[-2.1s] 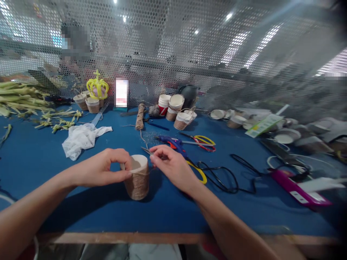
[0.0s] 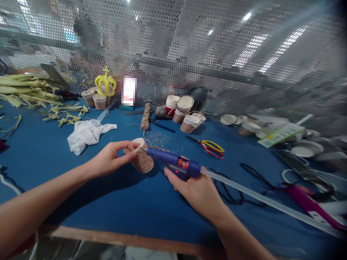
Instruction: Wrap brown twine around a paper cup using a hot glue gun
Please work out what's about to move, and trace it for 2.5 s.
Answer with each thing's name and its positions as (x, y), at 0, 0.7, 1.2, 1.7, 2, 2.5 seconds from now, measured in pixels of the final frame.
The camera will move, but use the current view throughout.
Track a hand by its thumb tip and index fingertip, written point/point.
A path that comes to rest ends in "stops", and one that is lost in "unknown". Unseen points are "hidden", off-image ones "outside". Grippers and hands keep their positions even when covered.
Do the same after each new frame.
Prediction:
blue hot glue gun: (176, 163) (174, 166) (179, 160) (178, 162) (177, 163) (181, 157)
right hand: (172, 175)/(159, 172) (171, 177)/(159, 173) (176, 173)/(160, 169) (175, 172)/(163, 171) (174, 173)/(161, 173) (172, 170)/(165, 166)

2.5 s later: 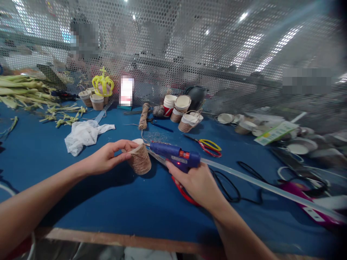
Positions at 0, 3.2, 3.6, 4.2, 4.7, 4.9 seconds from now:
twine-wrapped paper cup: (140, 157) (134, 147) stops
blue hot glue gun: (177, 156) hidden hidden (189, 147) (167, 152) (163, 146)
left hand: (131, 154)/(131, 159) (265, 226)/(249, 214) (246, 213)/(239, 217) (188, 194)/(176, 192) (184, 186)/(179, 176) (180, 176)/(173, 168)

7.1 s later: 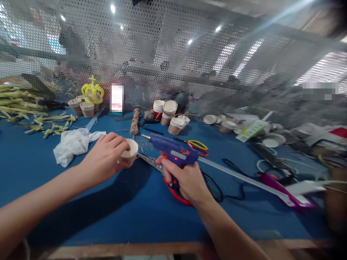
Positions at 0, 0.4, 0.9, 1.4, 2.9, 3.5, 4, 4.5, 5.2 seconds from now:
twine-wrapped paper cup: (127, 153) (129, 153) (128, 155) (128, 157) (128, 159) (128, 158) (128, 158) (126, 156) (127, 162)
blue hot glue gun: (176, 152) (166, 162) (161, 166) (162, 166) (163, 160) (160, 165) (163, 156) (174, 139) hidden
left hand: (127, 160)/(127, 153) (125, 155)/(122, 156) (125, 159)/(125, 160) (124, 159)/(124, 160) (122, 159)/(122, 162) (122, 159)/(122, 161) (122, 159)/(121, 163) (119, 156)/(119, 157) (121, 160)/(122, 161)
right hand: (161, 158)/(157, 161) (154, 170)/(159, 182) (148, 170)/(156, 175) (151, 171)/(156, 177) (152, 167)/(161, 181) (149, 173)/(160, 188) (153, 163)/(157, 174) (165, 145)/(167, 148) (145, 153)/(145, 147)

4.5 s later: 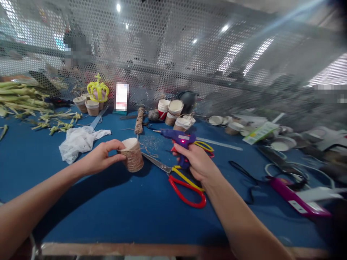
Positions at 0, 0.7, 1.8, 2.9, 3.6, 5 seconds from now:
twine-wrapped paper cup: (132, 155) (133, 161) (134, 178) (137, 185) (136, 186) (136, 179)
blue hot glue gun: (181, 139) hidden (172, 146) stops
left hand: (125, 155)/(125, 156) (128, 159)/(127, 160) (131, 171)/(129, 173) (130, 173)/(128, 177) (141, 178)/(137, 181) (138, 171)/(133, 175)
right hand: (171, 145)/(173, 149) (151, 153)/(151, 146) (152, 160)/(154, 165) (151, 168)/(157, 171) (147, 174)/(151, 177) (149, 170)/(148, 173)

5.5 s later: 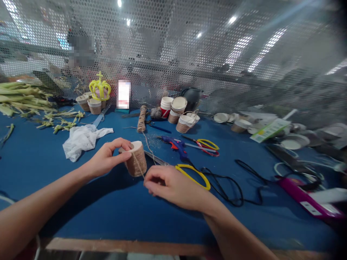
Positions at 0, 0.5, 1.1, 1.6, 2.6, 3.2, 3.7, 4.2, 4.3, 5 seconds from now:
blue hot glue gun: (176, 144) (178, 146) (179, 131) (175, 156) (172, 159) (174, 156) (173, 159) (174, 155) (174, 154) (173, 158)
right hand: (146, 184)/(146, 190) (179, 140)/(179, 145) (176, 140)/(179, 140) (162, 166)/(168, 175) (164, 170)/(159, 168) (165, 165)/(164, 173) (167, 170)/(159, 168) unknown

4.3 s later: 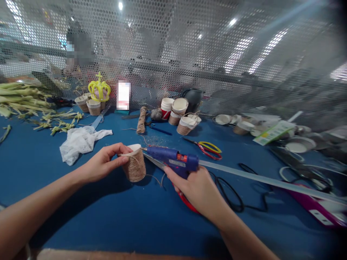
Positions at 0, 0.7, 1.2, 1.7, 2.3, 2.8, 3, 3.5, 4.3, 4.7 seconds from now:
blue hot glue gun: (175, 159) (173, 163) (170, 167) (174, 163) (173, 158) (172, 164) (170, 166) (173, 162) (174, 154) (184, 140)
right hand: (167, 168)/(172, 179) (164, 170)/(164, 180) (160, 175)/(163, 187) (165, 172)/(165, 180) (164, 165)/(167, 171) (161, 172)/(170, 185) (159, 173)/(167, 186) (161, 169)/(171, 182) (164, 161)/(174, 176) (179, 144)/(181, 152)

